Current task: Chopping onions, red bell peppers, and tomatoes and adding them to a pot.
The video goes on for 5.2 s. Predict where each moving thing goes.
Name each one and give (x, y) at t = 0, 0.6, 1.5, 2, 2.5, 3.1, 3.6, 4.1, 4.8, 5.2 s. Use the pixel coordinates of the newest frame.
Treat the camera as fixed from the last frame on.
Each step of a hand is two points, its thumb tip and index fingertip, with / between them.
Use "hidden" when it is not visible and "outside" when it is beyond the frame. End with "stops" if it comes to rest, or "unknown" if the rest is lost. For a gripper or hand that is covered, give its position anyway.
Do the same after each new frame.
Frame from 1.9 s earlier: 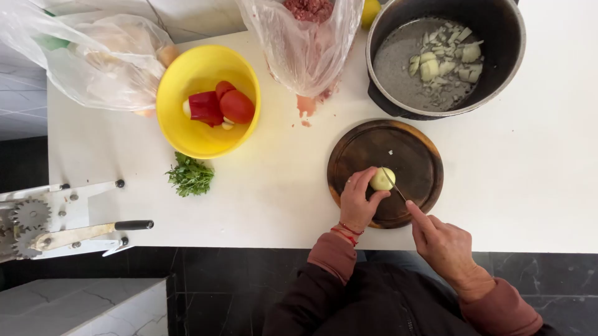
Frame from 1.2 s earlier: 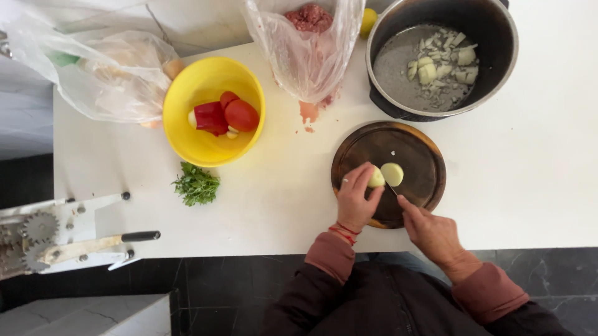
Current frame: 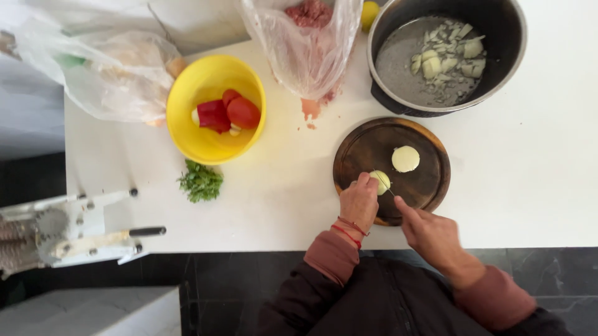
black-handled knife: (392, 194) (389, 191) (385, 191) (385, 194) (423, 193) (413, 196) (403, 197) (404, 193) (388, 186) (391, 196)
left hand: (371, 186)/(375, 182) (368, 187)/(371, 185) (370, 185)/(371, 186) (368, 189)/(371, 186) (371, 183)/(379, 172) (390, 191)/(378, 167) (390, 189)/(373, 167) (388, 189)/(371, 167) (378, 184)/(367, 166) (378, 186)/(365, 167)
right hand: (402, 214)/(395, 193) (401, 215)/(392, 194) (399, 213)/(387, 194) (402, 218)/(390, 197) (427, 219)/(426, 188) (420, 220)/(420, 198) (413, 220)/(409, 199) (413, 224)/(408, 202) (395, 215)/(390, 193) (402, 223)/(396, 200)

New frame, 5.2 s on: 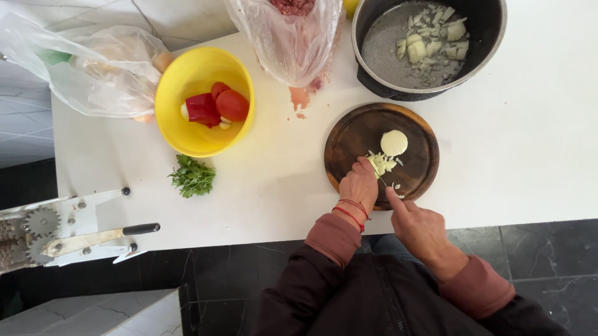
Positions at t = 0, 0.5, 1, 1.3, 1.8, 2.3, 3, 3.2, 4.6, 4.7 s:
black-handled knife: (385, 185) (383, 186) (382, 185) (377, 181) (382, 183) (385, 182) (378, 168) (402, 177) (391, 181) (392, 180)
peeled pale yellow onion: (379, 164) (380, 165) (380, 163) (380, 162) (382, 163) (386, 162) (385, 162) (388, 155) stops
pale yellow onion half: (394, 143) (394, 143) (394, 143) (394, 143) (394, 143) (394, 143) (394, 143) (394, 143) (363, 165) (366, 167)
left hand: (372, 176)/(359, 157) (370, 178)/(358, 157) (370, 179)/(357, 156) (367, 177)/(357, 157) (370, 174)/(368, 162) (371, 174)/(368, 163) (368, 174)/(369, 167) (363, 166)/(366, 165) (359, 178)/(362, 158) (358, 175)/(366, 157)
right hand: (396, 212)/(389, 189) (395, 215)/(389, 190) (393, 216)/(387, 191) (385, 214)/(380, 189) (396, 211)/(389, 185) (395, 211)/(389, 186) (393, 196)/(388, 172) (411, 201)/(417, 184) (401, 198)/(409, 190) (401, 198)/(408, 188)

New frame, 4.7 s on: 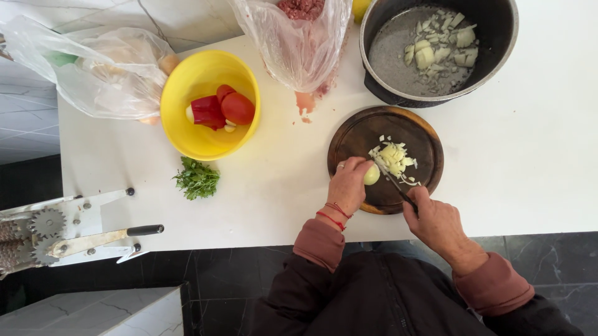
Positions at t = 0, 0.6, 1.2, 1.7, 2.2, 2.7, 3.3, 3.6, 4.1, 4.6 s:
black-handled knife: (396, 187) (391, 180) (381, 185) (379, 185) (378, 183) (416, 177) (387, 179) (388, 187) (382, 183) (388, 197)
left hand: (362, 181)/(370, 164) (367, 179)/(366, 169) (360, 182)/(364, 176) (361, 178)/(364, 173) (360, 179)/(363, 177) (362, 177)/(375, 161) (375, 183)/(369, 163) (373, 183)/(368, 162) (368, 182)/(366, 166) (365, 183)/(364, 172)
right hand: (406, 205)/(412, 194) (402, 205)/(397, 185) (395, 207)/(387, 188) (394, 210)/(384, 189) (391, 209)/(382, 190) (424, 212)/(428, 182) (398, 205)/(393, 184) (398, 212)/(394, 191) (392, 212)/(387, 191) (402, 226)/(396, 203)

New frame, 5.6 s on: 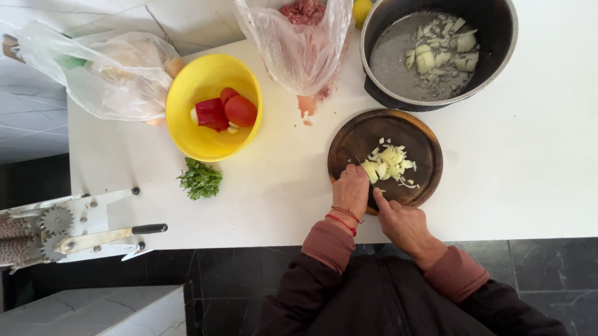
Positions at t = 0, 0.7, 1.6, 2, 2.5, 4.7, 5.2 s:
black-handled knife: (372, 185) (386, 196) (471, 108) (405, 86) (433, 80) hidden hidden
round dark wooden cutting board: (385, 162) (385, 162) (365, 140) (389, 56) (382, 39) (403, 157) (403, 157)
peeled pale yellow onion: (392, 161) (392, 161) (365, 135) (400, 45) (460, 17) hidden hidden
pale yellow onion half: (371, 171) (371, 170) (347, 156) hidden hidden hidden hidden
peeled white onion: (193, 115) (193, 115) (193, 115) (193, 115) (193, 115) (193, 115) (237, 117)
left hand: (360, 182)/(359, 176) (355, 186)/(358, 178) (294, 145)/(307, 139) (325, 73)/(323, 75) (326, 62)/(322, 75) (235, 140)/(231, 133) (217, 102)/(216, 89)
right hand: (384, 212)/(379, 190) (405, 229)/(397, 205) (487, 147)/(483, 140) (418, 99)/(418, 84) (448, 98)/(451, 87) unknown

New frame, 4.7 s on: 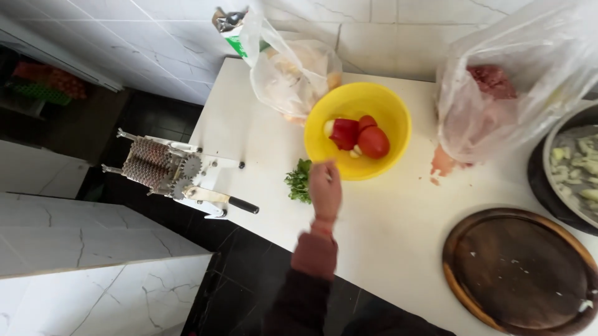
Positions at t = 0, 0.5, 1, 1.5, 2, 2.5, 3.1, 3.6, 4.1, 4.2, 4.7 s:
black-handled knife: hidden hidden outside (555, 312) (508, 296) (492, 293) (506, 287) (500, 290) (492, 289) stops
peeled white onion: (330, 128) (366, 152) (407, 179) (504, 279) (500, 277) (499, 278) (496, 275) (491, 275) stops
left hand: (337, 169)/(336, 162) (326, 125)/(331, 114) (404, 195)/(400, 165) (494, 295)/(502, 268) (491, 290)/(485, 263) (491, 289)/(490, 263) (478, 281)/(485, 266) (472, 273)/(478, 268) (468, 270)/(473, 268) stops

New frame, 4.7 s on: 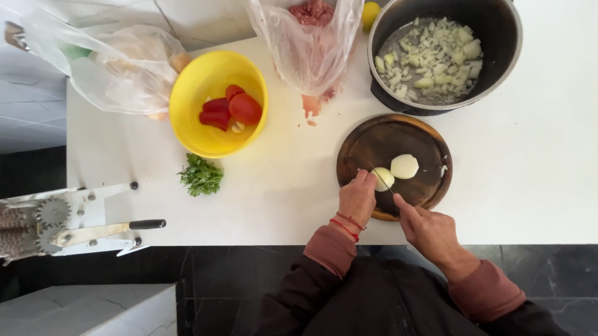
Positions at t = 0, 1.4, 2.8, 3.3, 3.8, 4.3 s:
black-handled knife: (390, 189) (406, 192) (394, 193) (388, 193) (382, 187) (385, 196)
left hand: (370, 185)/(374, 182) (384, 192)/(377, 171) (371, 182)/(370, 172) stops
right hand: (402, 215)/(395, 196) (415, 226)/(417, 200) (403, 225)/(400, 201) (399, 224)/(395, 199) (393, 221)/(390, 197) (396, 231)/(392, 206)

